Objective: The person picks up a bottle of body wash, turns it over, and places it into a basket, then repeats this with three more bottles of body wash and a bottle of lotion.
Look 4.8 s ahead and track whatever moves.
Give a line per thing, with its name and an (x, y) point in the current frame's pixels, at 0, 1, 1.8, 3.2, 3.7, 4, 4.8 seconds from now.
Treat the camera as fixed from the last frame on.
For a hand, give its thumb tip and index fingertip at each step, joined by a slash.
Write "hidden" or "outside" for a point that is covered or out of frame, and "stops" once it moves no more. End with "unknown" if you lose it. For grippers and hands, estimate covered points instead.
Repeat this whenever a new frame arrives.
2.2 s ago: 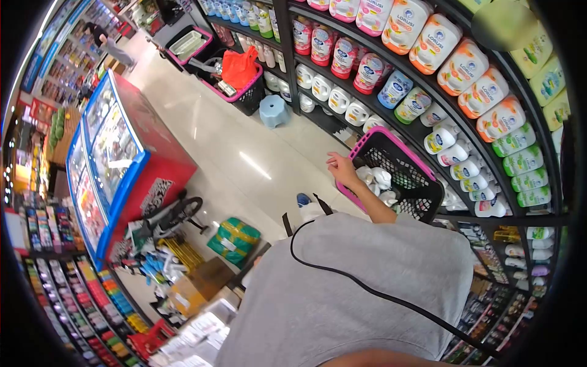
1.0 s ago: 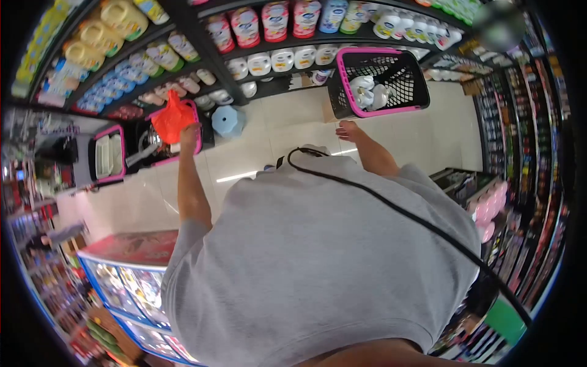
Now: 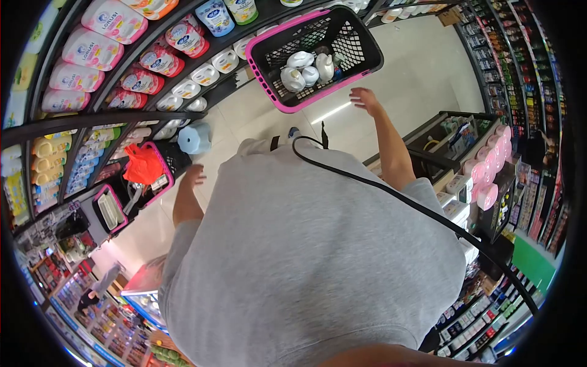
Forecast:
pink body wash bottle with gold pump: (186, 39) (189, 40) (199, 57) (292, 99) (336, 51) (344, 31) (319, 49)
left hand: (202, 166)/(201, 166) (199, 39)/(177, 40) (216, 72)/(211, 64) (296, 120)/(283, 101) (327, 66)/(326, 40) (333, 46)/(332, 31) (324, 49)/(310, 49)
right hand: (354, 91)/(349, 91) (226, 57)/(226, 49) (188, 68)/(206, 47) (306, 88)/(301, 89) (337, 50)/(344, 41) (341, 33)/(347, 28) (316, 51)/(320, 45)

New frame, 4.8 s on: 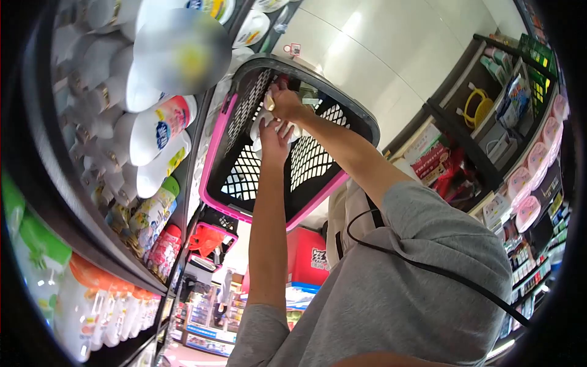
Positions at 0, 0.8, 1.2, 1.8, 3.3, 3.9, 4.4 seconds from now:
pink body wash bottle with gold pump: (275, 95) (272, 110) (272, 110) (272, 110) hidden hidden hidden
left hand: (278, 123)/(263, 117) (274, 236)/(255, 233) (275, 240)/(265, 238) (323, 186)/(322, 181) (360, 18)/(365, 24) outside unknown
right hand: (273, 110)/(273, 90) (378, 172)/(377, 156) (413, 169)/(414, 159) (467, 145)/(463, 141) (532, 75)/(525, 74) (530, 33)/(525, 33) unknown

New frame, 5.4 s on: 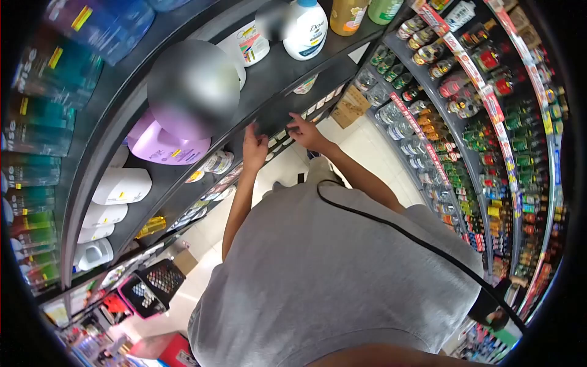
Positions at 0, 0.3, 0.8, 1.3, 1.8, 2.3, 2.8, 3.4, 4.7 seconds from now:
white and blue bottle with gold pump: hidden hidden hidden hidden (286, 113) (285, 111) (293, 138) (237, 226) (177, 314)
left hand: (265, 137)/(253, 122) (274, 117)/(271, 121) (265, 115)/(259, 116) (276, 117)/(276, 113) (284, 113)/(269, 115) (296, 114)/(275, 112) (306, 147)/(285, 144) (255, 223)/(242, 223) (183, 305)/(181, 308)
right hand: (291, 133)/(290, 115) (277, 111)/(276, 103) (272, 99)/(271, 96) (285, 112)/(281, 110) (297, 108)/(293, 107) (296, 110)/(292, 95) (310, 144)/(285, 130) (253, 224)/(235, 222) (178, 305)/(177, 311)

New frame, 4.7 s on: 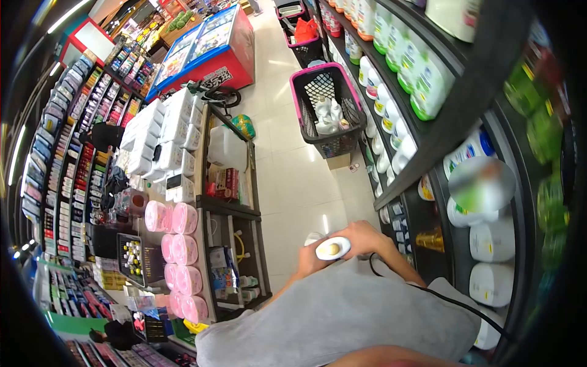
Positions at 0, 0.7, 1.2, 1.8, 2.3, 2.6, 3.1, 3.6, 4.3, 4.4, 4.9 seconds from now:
white and blue bottle with gold pump: (333, 249) (271, 169) (267, 150) (288, 110) (307, 102) (311, 99) (319, 88) (319, 81) (317, 100) stops
left hand: (339, 254)/(332, 240) (273, 173)/(269, 158) (270, 158)/(268, 150) (288, 117)/(289, 105) (307, 108)/(311, 97) (307, 102)/(313, 91) (303, 95)/(309, 89) (292, 97)/(299, 92) (287, 105)/(295, 100) (285, 108)/(293, 103) (258, 110)/(262, 109)
right hand: (344, 256)/(332, 240) (270, 170)/(264, 157) (257, 136)/(267, 123) (285, 101)/(294, 96) (305, 91)/(314, 87) (307, 92)/(314, 85) (318, 84)/(323, 79) (316, 82)/(319, 76) (313, 94)/(317, 89) (311, 92)/(315, 87) (310, 138)/(315, 135)

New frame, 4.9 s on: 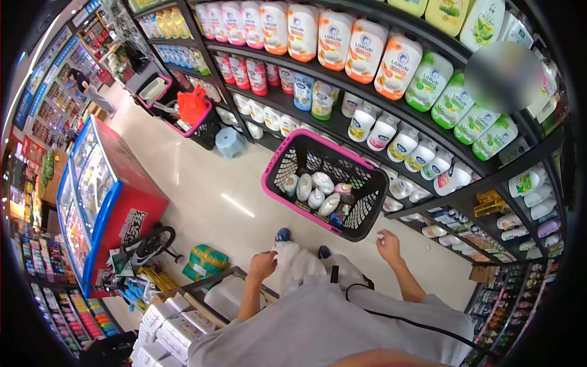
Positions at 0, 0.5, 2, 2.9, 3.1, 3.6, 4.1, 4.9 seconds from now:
left hand: (277, 260)/(277, 254) (238, 252)/(239, 245) (170, 212)/(173, 214) (143, 149)/(145, 150) (149, 151)/(151, 152) (147, 158)/(145, 159) (161, 129)/(162, 130) (158, 136)/(160, 135)
right hand: (376, 239)/(377, 233) (289, 218)/(287, 213) (196, 125)/(198, 125) (189, 142)/(192, 144) (203, 169)/(205, 171) (201, 168)/(203, 170) (208, 166)/(207, 168) (204, 121)/(206, 121)

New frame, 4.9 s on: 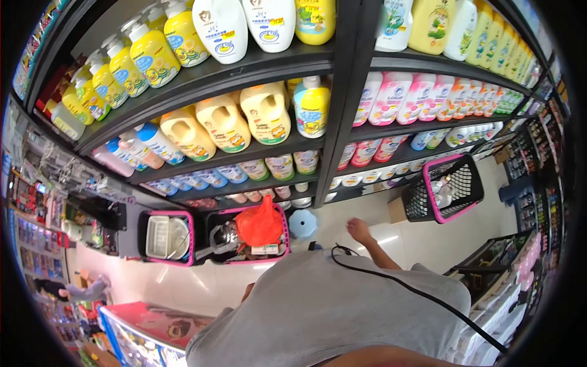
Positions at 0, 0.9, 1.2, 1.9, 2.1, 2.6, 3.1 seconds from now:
cream bottle with orange pump: (266, 113) (268, 113) (265, 127) (311, 248) (353, 262) (420, 290) (449, 273)
left hand: (262, 287)/(260, 284) (280, 159)/(245, 128) (279, 178)/(248, 145) (317, 266)/(320, 249) (357, 281)/(362, 266) (422, 305)/(430, 288) (446, 283)/(453, 272)
right hand: (347, 227)/(348, 225) (241, 114)/(265, 96) (237, 123)/(261, 104) (305, 265)/(315, 244) (352, 281)/(362, 261) (420, 301)/(431, 287) (462, 277)/(466, 273)

